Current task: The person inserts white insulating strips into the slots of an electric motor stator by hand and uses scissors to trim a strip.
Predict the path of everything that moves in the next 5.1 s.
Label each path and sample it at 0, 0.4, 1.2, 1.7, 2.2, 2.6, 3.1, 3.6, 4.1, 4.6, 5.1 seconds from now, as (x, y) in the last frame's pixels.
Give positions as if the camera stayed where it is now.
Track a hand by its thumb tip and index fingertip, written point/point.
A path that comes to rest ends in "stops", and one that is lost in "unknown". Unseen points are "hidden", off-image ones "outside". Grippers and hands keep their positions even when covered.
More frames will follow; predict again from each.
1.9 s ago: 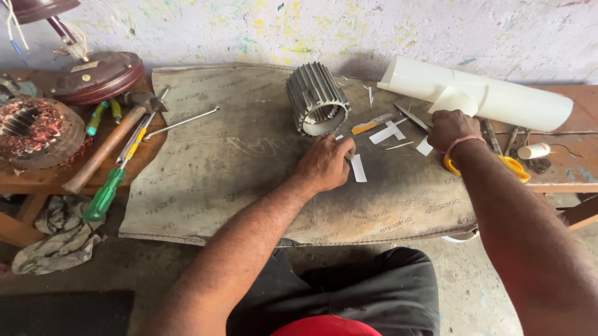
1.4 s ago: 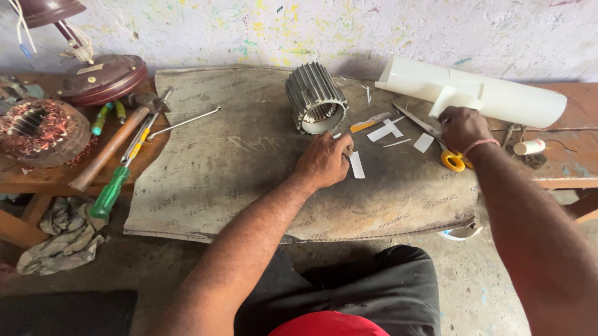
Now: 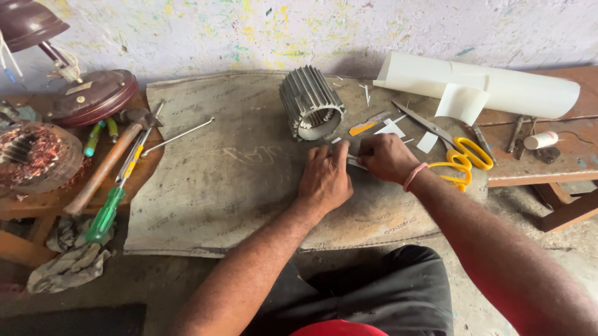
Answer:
yellow-handled scissors with shiny blades: (443, 171) (443, 171) (443, 171) (443, 171) (443, 171) (443, 171) (431, 165) (419, 166) stops
white insulating strip: (355, 161) (355, 161) (356, 151) (353, 151) (354, 152) (355, 154) (363, 146) (348, 148) (313, 123) hidden hidden
left hand: (342, 173)/(345, 143) (345, 173)/(347, 150) (358, 182)/(338, 135) (355, 180)/(336, 132) (336, 161)/(350, 126) (338, 161)/(348, 135) (348, 147)/(351, 138) (338, 147)/(337, 143) (282, 137)/(276, 128) (283, 137)/(280, 133) (283, 137)/(280, 133)
right hand: (358, 160)/(362, 155) (357, 161)/(364, 157) (371, 145)/(364, 142) (364, 161)/(355, 153) (368, 161)/(352, 153) (372, 170)/(358, 163) (374, 167)/(373, 154) (361, 152)/(361, 150) (325, 137)/(324, 134) (318, 136)/(314, 124) (323, 140)/(314, 126)

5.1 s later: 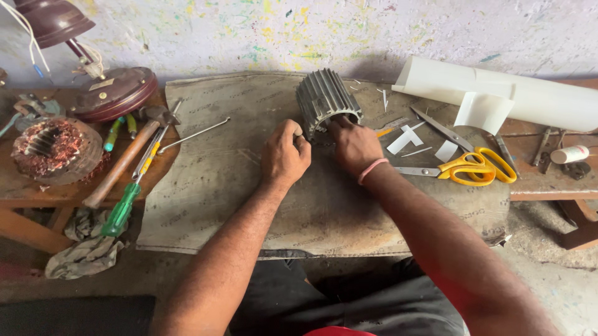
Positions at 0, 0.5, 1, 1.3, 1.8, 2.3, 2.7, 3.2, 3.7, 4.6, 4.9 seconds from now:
white insulating strip: hidden hidden hidden hidden (338, 120) (365, 178) stops
left hand: (300, 137)/(296, 132) (298, 135)/(294, 132) (298, 135)/(295, 131) (299, 134)/(296, 131) (300, 135)/(297, 131) (352, 162)/(353, 147) (353, 162)/(358, 147) (354, 159)/(357, 140) (355, 162)/(356, 136) (355, 162)/(358, 148) (351, 162)/(358, 151)
right hand: (339, 141)/(330, 126) (349, 136)/(334, 117) (335, 132)/(327, 128) (328, 135)/(327, 127) (346, 129)/(348, 128) (368, 165)/(370, 154) (371, 167)/(374, 152) (369, 166)/(367, 159) (362, 165)/(360, 158) (363, 168)/(360, 164) (368, 169)/(363, 166)

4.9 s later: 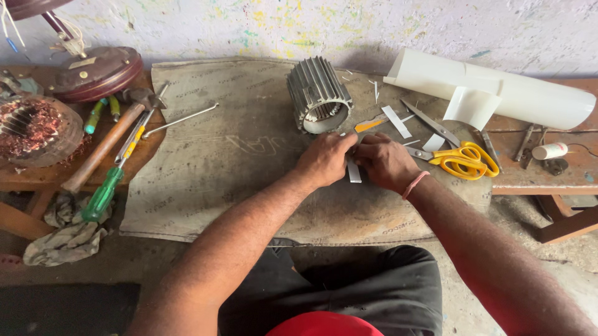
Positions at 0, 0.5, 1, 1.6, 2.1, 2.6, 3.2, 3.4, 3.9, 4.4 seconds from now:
yellow-handled scissors with shiny blades: (434, 157) (461, 162) (425, 161) (425, 161) (425, 161) (425, 161) (425, 161) (425, 161) (422, 181) (442, 166)
white insulating strip: (353, 170) (354, 164) (356, 158) (356, 158) (353, 158) (355, 154) (349, 157) (347, 157) (350, 153) (358, 147)
left hand: (344, 153)/(351, 142) (347, 155)/(345, 147) (342, 147)/(342, 125) (343, 169)/(346, 137) (342, 166)/(346, 142) (343, 169)/(337, 133) (335, 159)/(351, 129) (336, 158)/(348, 135) (339, 157)/(342, 144) (341, 145)/(345, 140)
right hand: (360, 162)/(355, 158) (401, 140)/(390, 135) (362, 156)/(373, 157) (358, 154)/(367, 153) (355, 157)/(365, 157) (367, 144)/(366, 142) (368, 166)/(348, 153) (366, 167)/(349, 154) (364, 175)/(351, 166) (387, 141)/(377, 133)

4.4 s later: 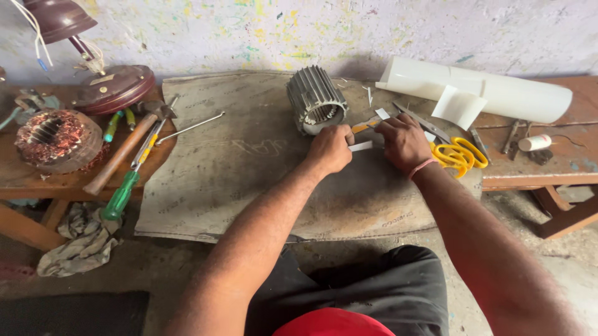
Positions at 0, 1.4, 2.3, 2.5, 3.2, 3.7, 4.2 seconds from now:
yellow-handled scissors with shiny blades: (437, 153) (419, 133) stops
white insulating strip: (361, 146) (343, 150) (348, 145) (350, 143) (327, 115) (329, 116) hidden
left hand: (345, 144)/(349, 139) (332, 147)/(333, 144) (344, 67)/(330, 56) (333, 77)/(315, 83) (280, 78)/(278, 100) (295, 83)/(288, 82) (295, 83)/(287, 80)
right hand: (388, 139)/(378, 131) (342, 157)/(341, 142) (349, 152)/(354, 144) (350, 151)/(357, 143) (327, 120)/(330, 110) (327, 118)/(332, 115) (325, 119)/(327, 116)

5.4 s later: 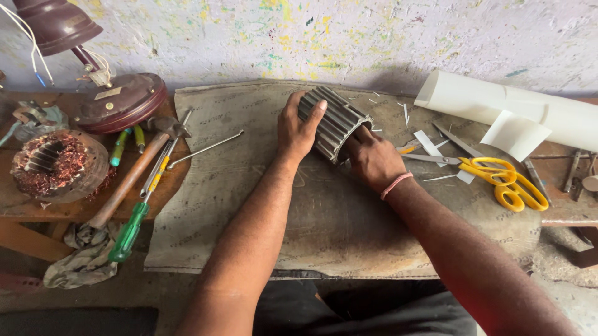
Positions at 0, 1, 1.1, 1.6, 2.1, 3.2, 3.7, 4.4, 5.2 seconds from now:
left hand: (323, 103)/(311, 94) (328, 107)/(312, 87) (328, 107)/(312, 87) (327, 107)/(310, 86) (325, 107)/(309, 86) (326, 108)/(310, 86) (323, 109)/(309, 88) (319, 100)/(322, 105) (318, 101)/(322, 106)
right hand: (351, 155)/(342, 136) (352, 154)/(346, 134) (348, 154)/(347, 137) (356, 152)/(357, 148) (354, 153)/(361, 147) (349, 148)/(355, 144) (368, 133)/(373, 127) (356, 142)/(369, 124) (356, 138)/(371, 125)

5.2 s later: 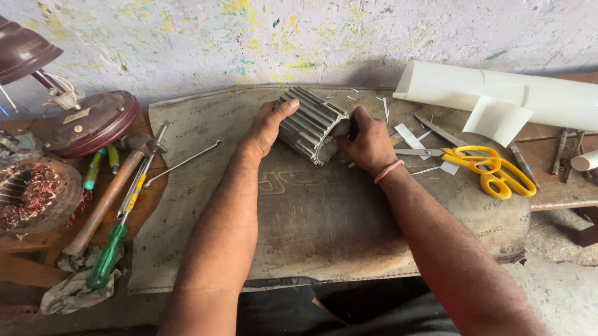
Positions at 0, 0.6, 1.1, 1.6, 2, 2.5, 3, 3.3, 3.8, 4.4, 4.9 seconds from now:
grey finned motor stator: (311, 125) (309, 123) (307, 124) (308, 123) (308, 123) (310, 122) (312, 121) (311, 122) (312, 123) (312, 122) (322, 113)
left hand: (293, 104)/(301, 108) (284, 100)/(293, 105) (286, 92)/(286, 96) (290, 98)/(294, 105) (294, 105)/(295, 104) (296, 106)/(300, 108) (296, 108)/(299, 105) (298, 109)/(299, 106) (298, 110)/(295, 102) (284, 69)/(284, 74) (327, 143)/(305, 73)
right hand: (338, 138)/(352, 124) (346, 134)/(352, 121) (342, 136)/(349, 119) (341, 136)/(351, 119) (342, 137)/(350, 117) (341, 137)/(352, 118) (338, 136)/(353, 119) (338, 137)/(353, 121) (339, 136)/(354, 121) (360, 117)/(365, 115) (406, 106)/(421, 102)

